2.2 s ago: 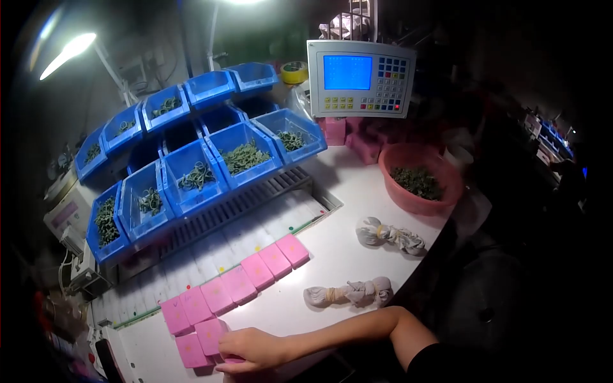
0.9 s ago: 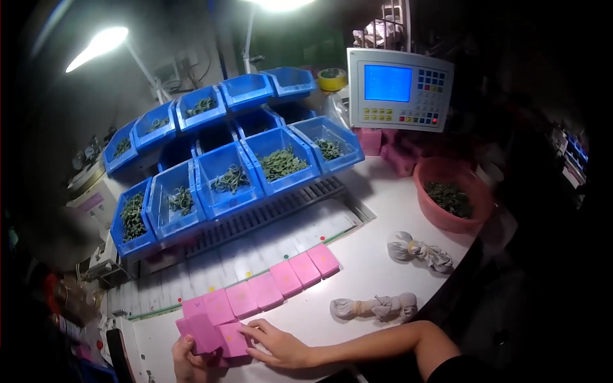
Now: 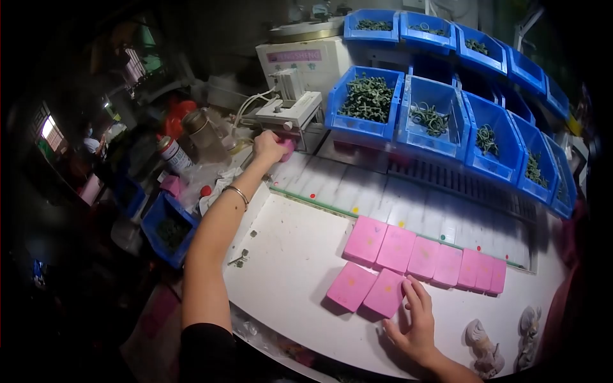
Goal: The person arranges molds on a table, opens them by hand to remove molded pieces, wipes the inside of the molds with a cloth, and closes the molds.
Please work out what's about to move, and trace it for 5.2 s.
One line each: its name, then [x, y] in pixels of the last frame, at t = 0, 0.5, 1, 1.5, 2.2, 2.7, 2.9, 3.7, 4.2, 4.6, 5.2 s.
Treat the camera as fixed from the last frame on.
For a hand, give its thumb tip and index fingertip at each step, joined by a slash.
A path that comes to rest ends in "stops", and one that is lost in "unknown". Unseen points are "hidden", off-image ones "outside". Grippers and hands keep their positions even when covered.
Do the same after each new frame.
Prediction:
pink rubber mold: [285, 148] [309, 167] hidden hidden hidden hidden hidden hidden hidden hidden hidden
pink rubber mold: [386, 293] [408, 308] [397, 343] [401, 344] [377, 334] [393, 333] [409, 324] stops
larger pink and yellow mold insert: hidden hidden hidden hidden hidden hidden [406, 340] [389, 361] [386, 360] [392, 372] [366, 372]
small pink and yellow mold insert: hidden hidden hidden hidden hidden [409, 355] [425, 341] [412, 363] [437, 348] [442, 336] [442, 336]
green molded wax ring: hidden hidden hidden hidden [387, 339] [406, 344] [415, 341] [399, 365] [395, 364] outside [404, 379]
left hand: [287, 151]/[275, 139] [402, 299]/[398, 259] [386, 358]/[407, 324] [390, 357]/[407, 322] [374, 348]/[385, 312] [388, 346]/[408, 312] [397, 353]/[424, 323] [388, 368]/[400, 354] [385, 365]/[395, 351] [389, 376]/[404, 365] [380, 378]/[391, 362]
right hand: [387, 323]/[406, 282] [394, 327]/[432, 291] [379, 361]/[407, 344] [395, 361]/[407, 344] [396, 357]/[403, 322] [390, 367]/[412, 326] [400, 356]/[423, 332] [438, 344]/[433, 349] [435, 349]/[436, 346] [402, 377]/[404, 365] outside/[404, 367]

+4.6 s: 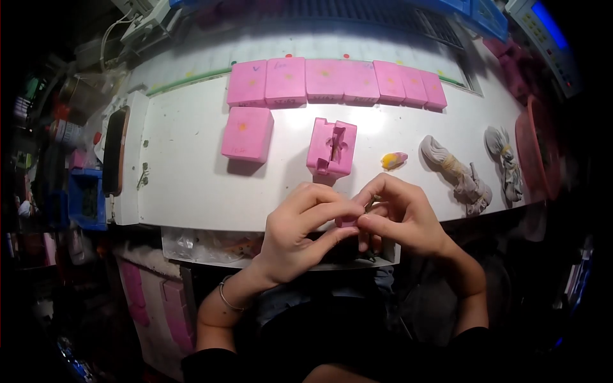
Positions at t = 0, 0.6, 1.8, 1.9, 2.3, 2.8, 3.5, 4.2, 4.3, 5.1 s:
larger pink and yellow mold insert: [346, 221] [308, 230] hidden hidden hidden [315, 206] [349, 212] [352, 207] [351, 205] [370, 203]
small pink and yellow mold insert: [394, 160] [394, 160] [394, 160] [394, 160] [394, 160] [391, 160] [368, 206] [368, 191] [365, 188] [371, 190]
green molded wax ring: [370, 245] [357, 218] [332, 202] [331, 198] hidden hidden hidden hidden hidden hidden
left hand: [346, 228]/[355, 204] [329, 232]/[335, 205] [330, 214]/[324, 181] [332, 212]/[326, 176] [296, 189]/[308, 192] [317, 198]/[327, 190] [351, 222]/[354, 180] [361, 211]/[359, 177] [360, 206]/[359, 173] [372, 201]/[371, 169]
right hand: [362, 223]/[357, 206] [381, 219]/[347, 200] [351, 216]/[349, 197] [339, 210]/[341, 193] outside [399, 170]/[395, 153] [374, 199]/[370, 196] [371, 216]/[372, 166] [365, 222]/[370, 164] [366, 223]/[376, 171]

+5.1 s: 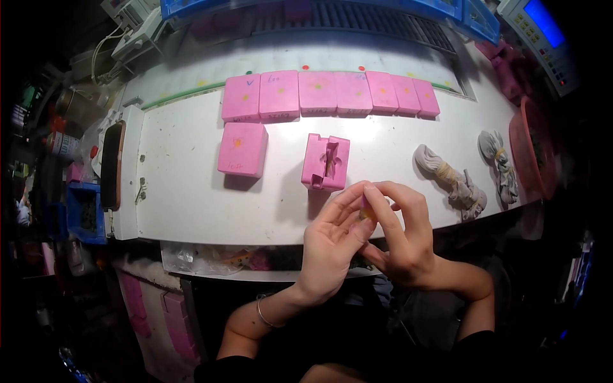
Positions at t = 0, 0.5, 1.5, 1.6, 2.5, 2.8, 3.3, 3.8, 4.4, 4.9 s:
larger pink and yellow mold insert: [365, 215] [369, 214] [367, 220] [365, 216] [380, 215] [377, 215] [382, 214] [381, 214] [380, 217] [373, 214]
small pink and yellow mold insert: [366, 203] [383, 196] [401, 194] [400, 197] [386, 194] [389, 194] [392, 195] [389, 194] [392, 195] [383, 199]
left hand: [367, 214]/[365, 182] [361, 212]/[373, 197] [354, 228]/[356, 210] [352, 227]/[352, 212] [376, 229]/[371, 221] [372, 226]/[367, 218] [372, 222]/[371, 216] [370, 217]/[372, 213] [370, 221]/[371, 214] [366, 218]/[367, 207]
right hand: [361, 235]/[369, 185] [370, 220]/[363, 187] [402, 200]/[401, 179] [399, 204]/[397, 182] [392, 197]/[391, 175] [397, 194]/[393, 177] [403, 190]/[397, 175] [397, 196]/[393, 176] [389, 205]/[395, 177] [376, 224]/[389, 182]

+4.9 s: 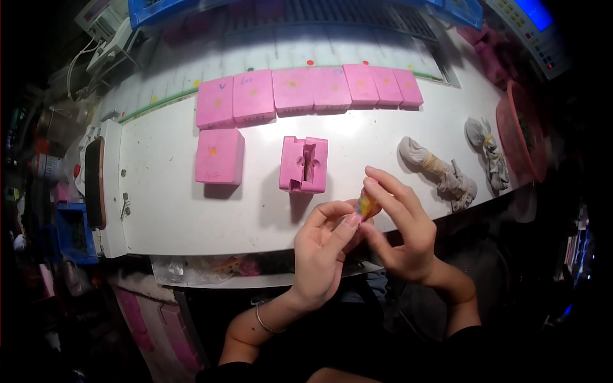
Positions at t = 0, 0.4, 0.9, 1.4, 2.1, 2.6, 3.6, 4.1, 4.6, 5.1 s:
pink rubber mold: [304, 165] [304, 165] [304, 165] [308, 168] [317, 168] [328, 171] [323, 172] [326, 172] stops
larger pink and yellow mold insert: [358, 214] [372, 206] [414, 165] [398, 167] [396, 166] [360, 172] [358, 167] stops
small pink and yellow mold insert: [367, 199] [380, 188] hidden hidden [401, 156] [368, 168] [372, 154] stops
tied grey cloth bundle: [439, 172] [439, 172] [439, 172] [439, 172] [439, 172] [439, 172] [393, 147] [371, 153] [375, 167] [361, 178]
left hand: [350, 221]/[351, 209] [368, 214]/[366, 199] [354, 222]/[358, 210] [312, 173]/[286, 140] [312, 166]/[305, 137] [319, 164]/[305, 131] [340, 209]/[294, 118] [339, 210]/[293, 122] [340, 218]/[306, 123] [339, 219]/[310, 127]
right hand: [362, 225]/[372, 182] [373, 218]/[387, 169] [413, 171]/[423, 139] [402, 169]/[405, 134] [395, 172]/[406, 141] [339, 179]/[332, 147] [400, 172]/[377, 143] [357, 180]/[326, 164] [366, 197]/[337, 174] [358, 205]/[326, 185]

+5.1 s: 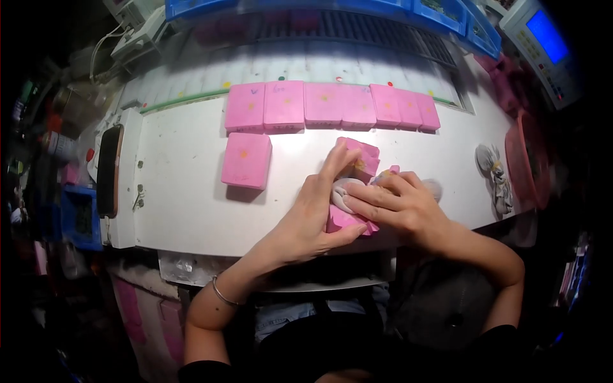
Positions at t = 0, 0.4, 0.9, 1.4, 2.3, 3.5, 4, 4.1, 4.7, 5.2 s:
pink rubber mold: [354, 187] [354, 187] [349, 180] [336, 181] [336, 181] [338, 194] [350, 194] [353, 191] [349, 200] [335, 199]
larger pink and yellow mold insert: [382, 184] [382, 184] [382, 184] [390, 194] [404, 214] [356, 196] hidden hidden hidden hidden
small pink and yellow mold insert: [393, 170] [393, 170] [393, 170] [398, 178] [407, 192] [356, 181] hidden hidden hidden hidden
tied grey cloth bundle: [385, 193] [386, 198] [448, 180] stops
left hand: [359, 231]/[342, 142] [358, 218]/[337, 140] [342, 185]/[343, 168] [385, 208]/[390, 179] [393, 211]/[399, 194] [338, 223]/[330, 168] [348, 234]/[342, 162] [360, 236]/[342, 157] [337, 220]/[332, 173] [327, 215]/[324, 178]
right hand: [377, 219]/[350, 198] [404, 223]/[364, 200] [413, 189]/[406, 164] [400, 194]/[397, 173] [407, 211]/[417, 174] [359, 219]/[364, 140] [353, 220]/[357, 150] [354, 220]/[356, 151] [362, 220]/[350, 171] [348, 222]/[346, 179]

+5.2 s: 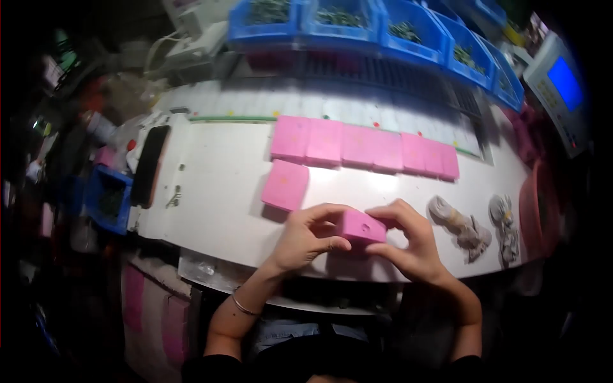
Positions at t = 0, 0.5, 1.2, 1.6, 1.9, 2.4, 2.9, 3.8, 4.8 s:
pink rubber mold: [361, 229] [231, 135] [196, 76] [203, 80] [203, 80] hidden hidden hidden hidden
pink rubber mold: [284, 186] [284, 186] [284, 186] [306, 185] [351, 221] [342, 230] [339, 226] [323, 228] [327, 230]
left hand: [350, 243]/[352, 211] [240, 127]/[268, 139] [205, 80]/[191, 78] [317, 198]/[297, 158] [348, 247]/[356, 190] [332, 251]/[343, 196] [333, 245]/[329, 198] [318, 248]/[315, 199] [315, 247]/[312, 200]
right hand: [367, 251]/[370, 214] [364, 192]/[363, 166] [360, 195]/[353, 182] [354, 200]/[350, 193] [345, 235]/[346, 211] [334, 249]/[338, 231] [355, 239]/[356, 192] [340, 251]/[330, 205] [342, 250]/[340, 211]

